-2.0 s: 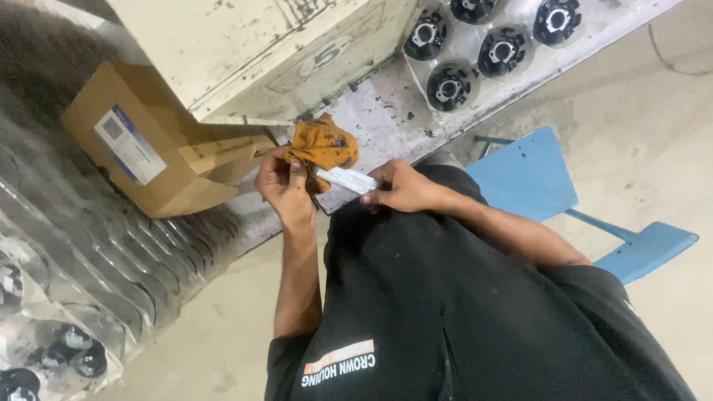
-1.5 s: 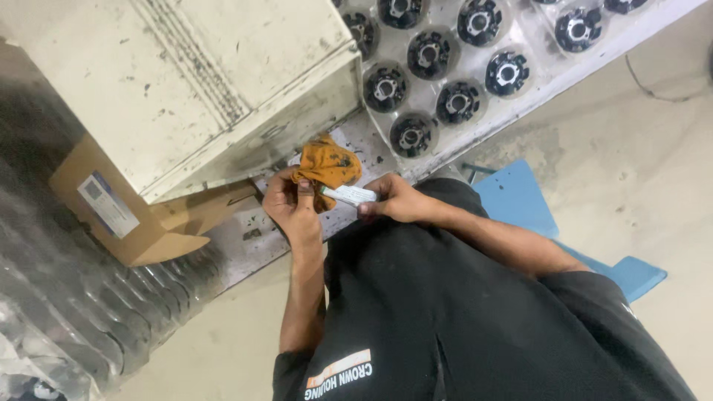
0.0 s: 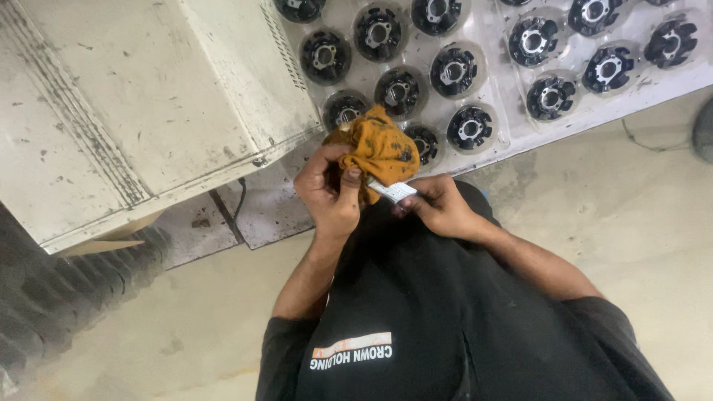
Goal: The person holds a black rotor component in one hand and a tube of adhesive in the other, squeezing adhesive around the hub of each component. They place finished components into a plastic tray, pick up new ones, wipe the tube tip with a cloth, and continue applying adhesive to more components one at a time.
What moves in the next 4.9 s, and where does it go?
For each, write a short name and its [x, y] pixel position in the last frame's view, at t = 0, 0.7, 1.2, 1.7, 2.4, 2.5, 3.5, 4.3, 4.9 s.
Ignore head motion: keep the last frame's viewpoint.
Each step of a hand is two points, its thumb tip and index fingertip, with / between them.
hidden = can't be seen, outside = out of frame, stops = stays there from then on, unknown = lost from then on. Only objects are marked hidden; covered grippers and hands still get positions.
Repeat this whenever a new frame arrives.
stained orange cloth: [377, 150] [387, 140] [397, 154] [408, 152] [437, 162] [443, 170] [440, 163] [438, 163] [422, 183]
white and blue adhesive tube: [390, 189] [428, 175] [428, 195] [436, 208] [444, 213] [445, 218] [455, 221] [459, 231] [455, 254]
left hand: [356, 163]/[349, 153] [368, 131]/[371, 124] [383, 145]/[389, 138] [402, 185]/[402, 178] [444, 212]/[434, 203] [454, 221]/[445, 211] [439, 205]/[435, 197] [432, 195]/[433, 191] [417, 212]/[419, 200]
right hand: [403, 197]/[394, 200] [461, 203]/[456, 155] [450, 214]/[446, 217] [450, 215]/[452, 217] [452, 207]/[450, 177] [446, 210]/[443, 178] [454, 223]/[446, 209] [456, 250]/[461, 250] [463, 280]/[459, 274]

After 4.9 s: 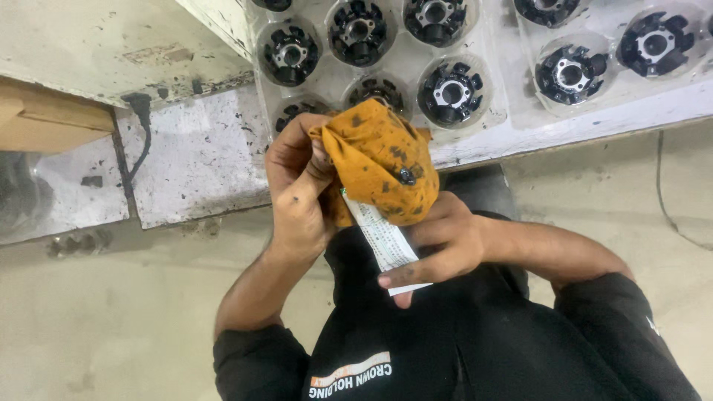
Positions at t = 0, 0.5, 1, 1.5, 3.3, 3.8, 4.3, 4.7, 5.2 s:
stained orange cloth: [377, 162] [345, 169] [354, 172] [309, 195] [190, 147] stops
white and blue adhesive tube: [385, 242] [378, 227] [367, 223] [359, 220] [479, 152] [539, 146] [532, 138] [476, 178] [465, 198]
black rotor with metal hub: hidden hidden hidden hidden hidden hidden hidden [338, 104] [351, 151]
left hand: [321, 143]/[337, 134] [298, 175]/[307, 158] [333, 198]/[317, 188] [282, 232]/[280, 231] unknown
right hand: [398, 303]/[388, 284] [383, 261]/[379, 247] [400, 201]/[388, 185] [382, 223]/[371, 194] [494, 160]/[490, 139] [555, 161]/[557, 139] [543, 158]/[554, 135] [492, 186]/[519, 171] [497, 202]/[508, 197]

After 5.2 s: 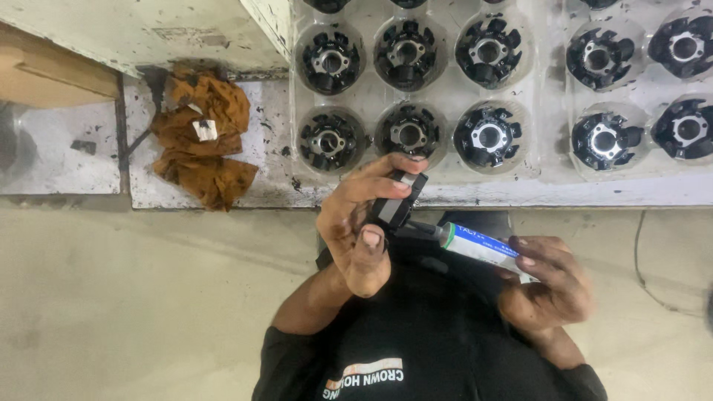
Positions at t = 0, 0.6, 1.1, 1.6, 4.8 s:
white and blue adhesive tube: [481, 247] [475, 254] [477, 260] [476, 258] [558, 198]
black rotor with metal hub: [396, 200] [397, 205] [394, 205] [378, 202] hidden
left hand: [375, 228]/[398, 184] [385, 223]/[404, 183] [378, 219]/[401, 185] [330, 200]/[364, 172] outside
right hand: [511, 257]/[526, 257] [510, 263]/[516, 273] [501, 271]/[513, 282] [500, 271]/[518, 279] [559, 215]/[575, 196]

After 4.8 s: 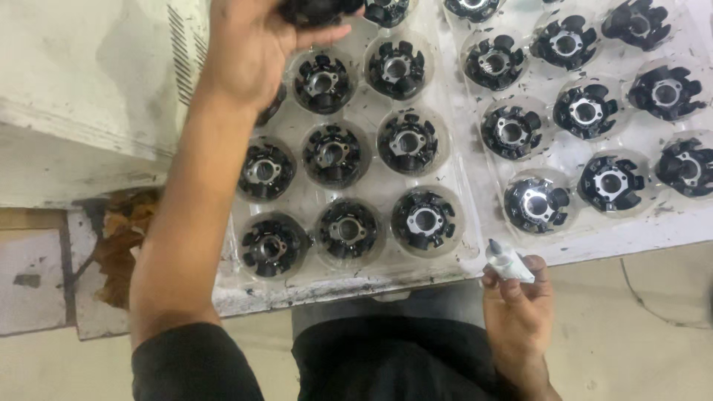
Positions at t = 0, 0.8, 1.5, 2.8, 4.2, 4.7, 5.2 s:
white and blue adhesive tube: [509, 264] [451, 346] [447, 358] [456, 348] [543, 281] [548, 283] [526, 282]
black rotor with metal hub: [320, 7] [331, 327] [347, 333] [356, 298] hidden hidden hidden
left hand: [260, 17]/outside [305, 365]/[335, 300] [320, 361]/[352, 304] [313, 287]/[348, 257] unknown
right hand: [514, 283]/[526, 259] [467, 350]/[492, 363] [465, 369]/[484, 387] [475, 363]/[495, 377] [567, 298]/[569, 294] [568, 297]/[570, 294] [533, 311]/[553, 303]

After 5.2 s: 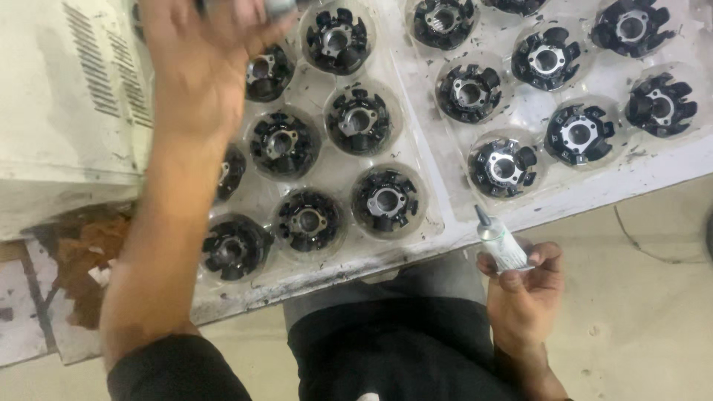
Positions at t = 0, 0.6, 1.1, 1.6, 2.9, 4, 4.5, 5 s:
white and blue adhesive tube: [502, 245] [443, 328] [439, 352] [443, 355] [444, 344] [498, 252] [567, 202] [651, 151]
black rotor with metal hub: [251, 6] [304, 316] [321, 345] [331, 341] [340, 300] hidden outside outside
left hand: [252, 108]/[192, 17] [258, 357]/[288, 295] [281, 398]/[316, 326] [285, 379]/[329, 321] [289, 300]/[324, 267] unknown
right hand: [511, 273]/[532, 263] [459, 334]/[492, 344] [451, 360]/[483, 382] [457, 369]/[481, 386] [463, 352]/[486, 376] [522, 265]/[535, 255] [608, 212]/[618, 193] [708, 151]/[695, 126]

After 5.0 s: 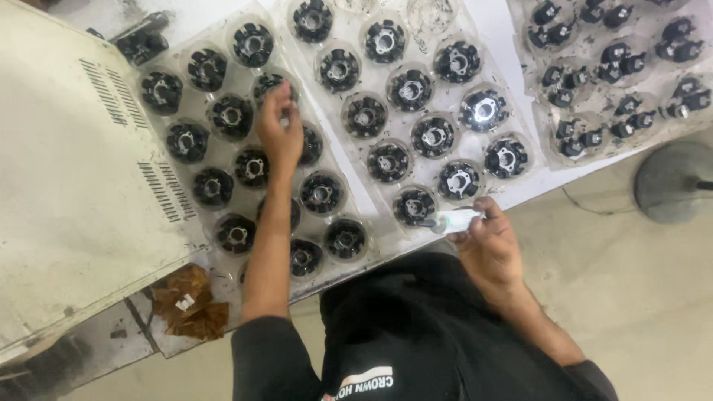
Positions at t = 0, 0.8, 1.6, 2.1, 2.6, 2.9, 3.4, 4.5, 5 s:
white and blue adhesive tube: [457, 221] [511, 248] outside outside outside outside outside outside outside
clear plastic tray of small black parts: [622, 67] [622, 67] [622, 67] [613, 30] [598, 35] [616, 9] stops
left hand: [293, 105]/[287, 86] [379, 207]/[381, 193] [546, 171]/[541, 152] [530, 139]/[513, 119] [533, 146]/[523, 132] [620, 21]/[638, 3] outside outside outside
right hand: [477, 222]/[477, 206] [532, 263]/[534, 244] outside outside outside outside outside outside outside

